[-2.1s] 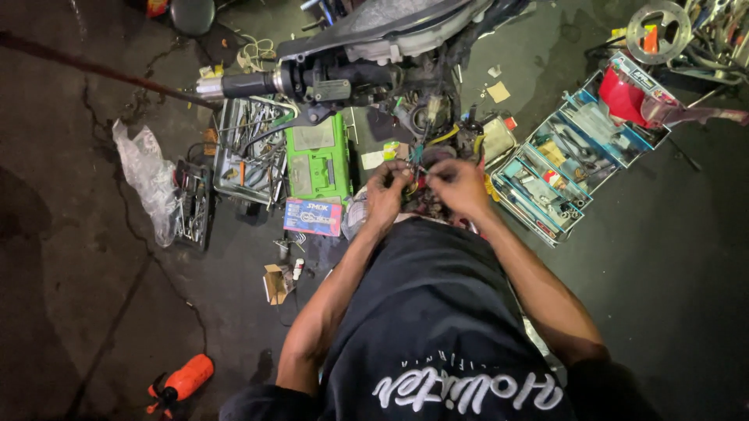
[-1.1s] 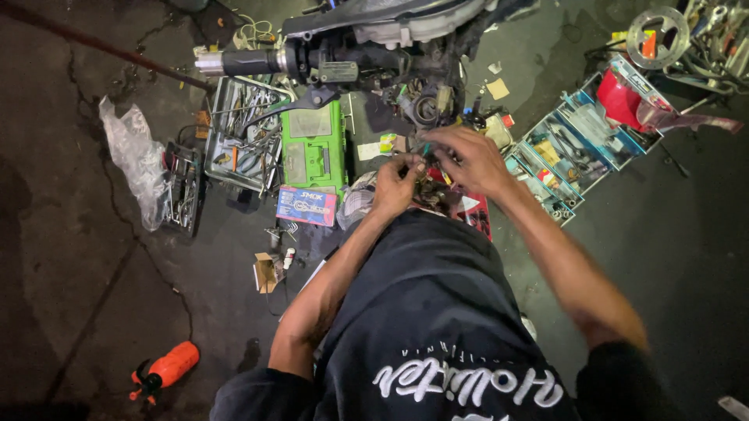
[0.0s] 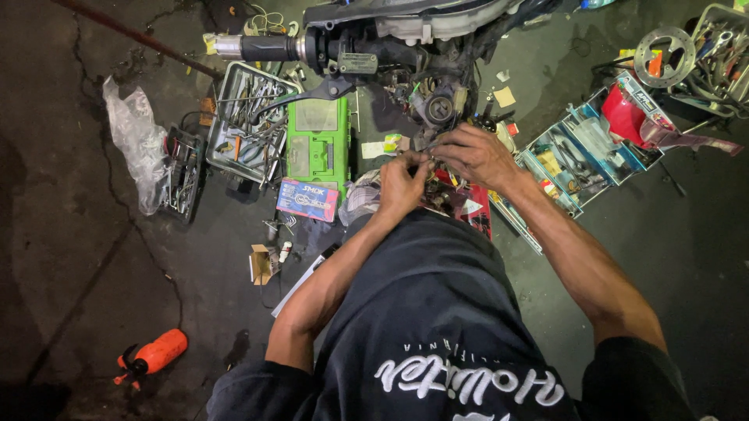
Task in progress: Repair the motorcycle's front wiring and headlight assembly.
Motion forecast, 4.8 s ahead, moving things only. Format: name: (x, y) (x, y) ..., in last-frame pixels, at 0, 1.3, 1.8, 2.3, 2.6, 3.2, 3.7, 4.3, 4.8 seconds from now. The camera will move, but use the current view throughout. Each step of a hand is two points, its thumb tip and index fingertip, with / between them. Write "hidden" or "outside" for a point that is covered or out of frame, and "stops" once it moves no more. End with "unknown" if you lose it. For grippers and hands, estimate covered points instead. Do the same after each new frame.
left hand: (430, 162)/(431, 159) (433, 166)/(432, 160) (437, 168)/(437, 164) (435, 171)/(434, 168) (432, 174)/(432, 172) (433, 171)/(433, 164) (437, 174)/(434, 173) (432, 172)/(430, 167) (434, 174)/(433, 175)
right hand: (435, 156)/(433, 154) (441, 166)/(442, 159) (438, 158)/(444, 156) (442, 168)/(438, 160) (442, 167)/(447, 165) (444, 167)/(445, 162) (443, 164)/(444, 164) (438, 167)/(433, 161) (441, 168)/(444, 166)

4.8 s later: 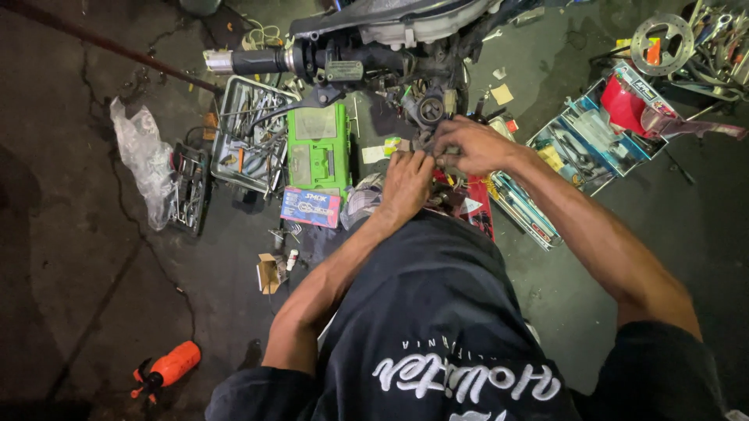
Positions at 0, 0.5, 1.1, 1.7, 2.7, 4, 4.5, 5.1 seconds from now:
wiring harness with teal wires and white connector: (431, 150) (427, 154) (427, 150) (428, 144) (447, 144) stops
roll of black electrical tape: hidden hidden hidden hidden (449, 162) (453, 172) (452, 179) (450, 181)
left hand: (431, 170)/(429, 171) (428, 168)/(426, 161) (427, 174)/(428, 169) (425, 162)/(424, 159) (429, 165)/(430, 154) (446, 178)/(442, 156) (448, 186)/(450, 165) (447, 187)/(450, 168)
right hand: (436, 163)/(439, 162) (434, 162)/(433, 158) (436, 163)/(432, 163) (437, 136)/(445, 129) (459, 161)/(453, 153) (470, 180)/(456, 165) (459, 179)/(456, 174) (456, 179)/(452, 177)

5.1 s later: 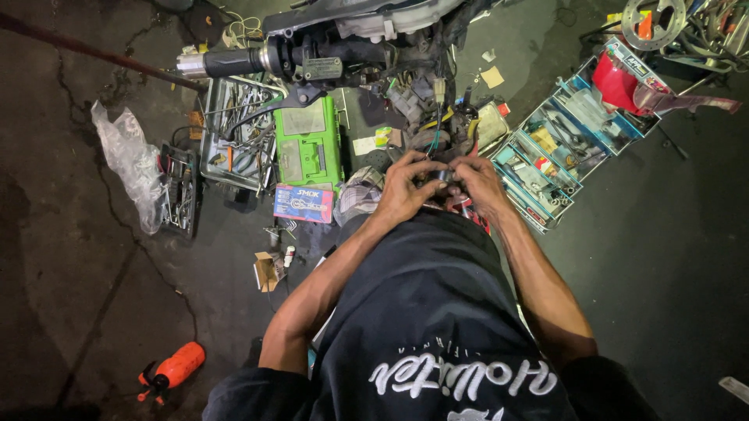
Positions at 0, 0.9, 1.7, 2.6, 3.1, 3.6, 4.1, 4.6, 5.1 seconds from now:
roll of black electrical tape: (446, 177) (446, 176) (448, 173) (462, 156) (447, 165) (445, 170) (451, 163) (447, 167) (438, 166)
left hand: (443, 183)/(445, 164) (444, 181)/(445, 162) (442, 181)/(442, 161) (434, 170)/(436, 169) (435, 163)/(434, 153) (439, 168)/(436, 165) (437, 174)/(433, 150) (436, 167)/(435, 168) (414, 164)/(403, 150)
right hand: (452, 174)/(448, 172) (454, 176)/(448, 170) (456, 177)/(447, 167) (465, 148)/(465, 142) (454, 165)/(451, 149) (445, 171)/(441, 156) (457, 160)/(454, 147) (441, 170)/(442, 152) (436, 148)/(442, 137)

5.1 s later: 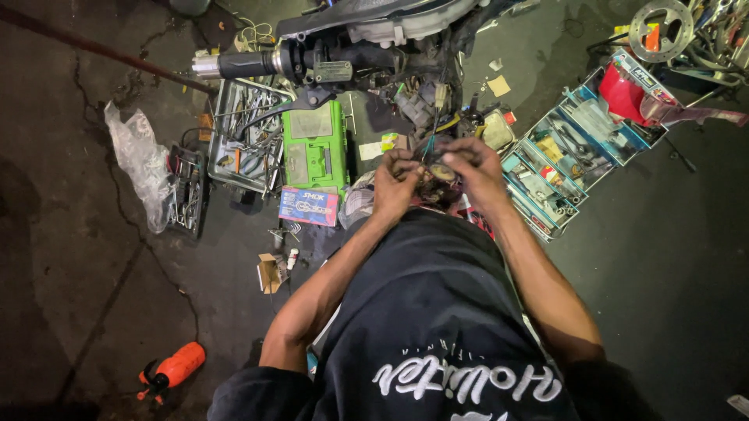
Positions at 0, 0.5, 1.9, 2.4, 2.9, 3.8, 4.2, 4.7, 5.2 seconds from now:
roll of black electrical tape: (442, 172) (433, 175) (426, 177) (429, 166) (419, 158) (425, 166) (420, 163) (424, 176) (414, 159)
left hand: (419, 169)/(408, 155) (424, 171)/(423, 157) (415, 160)/(414, 155) (419, 163)/(413, 160) (404, 156)/(403, 155) (420, 163)/(415, 161) (410, 156)/(408, 157) (411, 161)/(408, 159) (413, 162)/(408, 161)
right hand: (440, 154)/(446, 144) (427, 164)/(436, 153) (420, 161)/(425, 151) (441, 137)/(425, 127) (426, 167)/(429, 142) (421, 157)/(420, 136) (425, 163)/(429, 140) (426, 159)/(429, 144) (430, 146)/(426, 133)

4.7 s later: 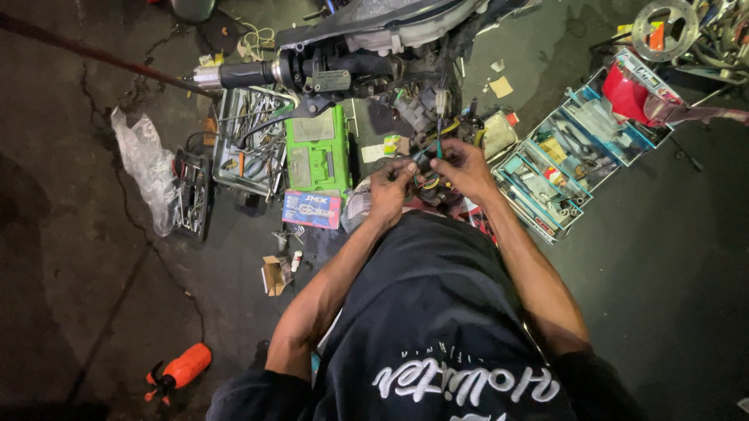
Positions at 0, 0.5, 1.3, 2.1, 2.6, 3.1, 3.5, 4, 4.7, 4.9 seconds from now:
roll of black electrical tape: (428, 179) (419, 162) (428, 178) (428, 163) (423, 157) (411, 151) (437, 166) (439, 167) hidden hidden
left hand: (416, 164)/(413, 162) (418, 165)/(413, 163) (414, 158)/(412, 159) (418, 164)/(419, 165) (408, 158)/(412, 166) (412, 160)/(416, 171) (422, 164)/(426, 166) (432, 151)/(430, 150) (444, 149)/(435, 152) (429, 154)/(422, 151)
right hand: (430, 162)/(433, 147) (434, 149)/(431, 136) (421, 162)/(428, 149) (442, 142)/(436, 136) (423, 163)/(430, 135) (424, 155)/(430, 145) (428, 147)/(443, 127) (434, 168)/(436, 157) (410, 229)/(414, 226) (373, 335)/(386, 329)

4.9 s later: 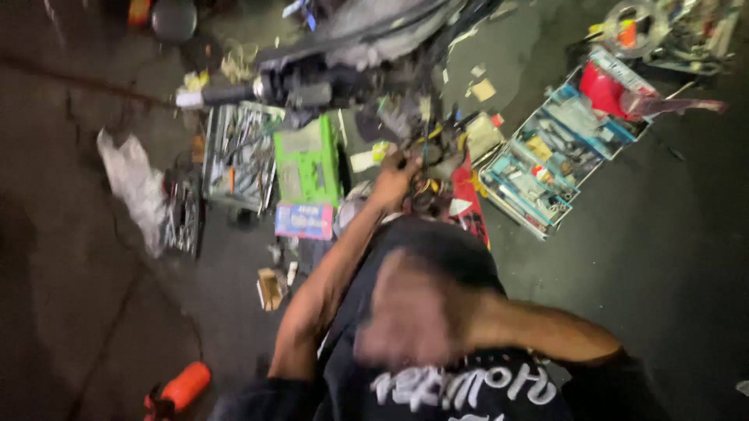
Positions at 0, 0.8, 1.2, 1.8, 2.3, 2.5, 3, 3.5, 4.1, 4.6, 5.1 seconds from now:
left hand: (419, 158)/(412, 155) (406, 161)/(396, 146) (413, 162)/(416, 149) (418, 160)/(418, 149) (419, 199)/(425, 155) (416, 194)/(425, 153) (423, 189)/(428, 157) (425, 193)/(423, 170) (414, 176)/(421, 172) (411, 177)/(417, 179) (410, 178)/(413, 178)
right hand: (375, 341)/(388, 334) (412, 140)/(409, 131) (422, 134)/(420, 128) (421, 182)/(422, 175) (421, 178)/(427, 182) (422, 178)/(429, 186) (416, 199)/(428, 186) (422, 195)/(434, 190) (424, 188)/(425, 174) (439, 187)/(442, 181) (445, 173)/(444, 169)

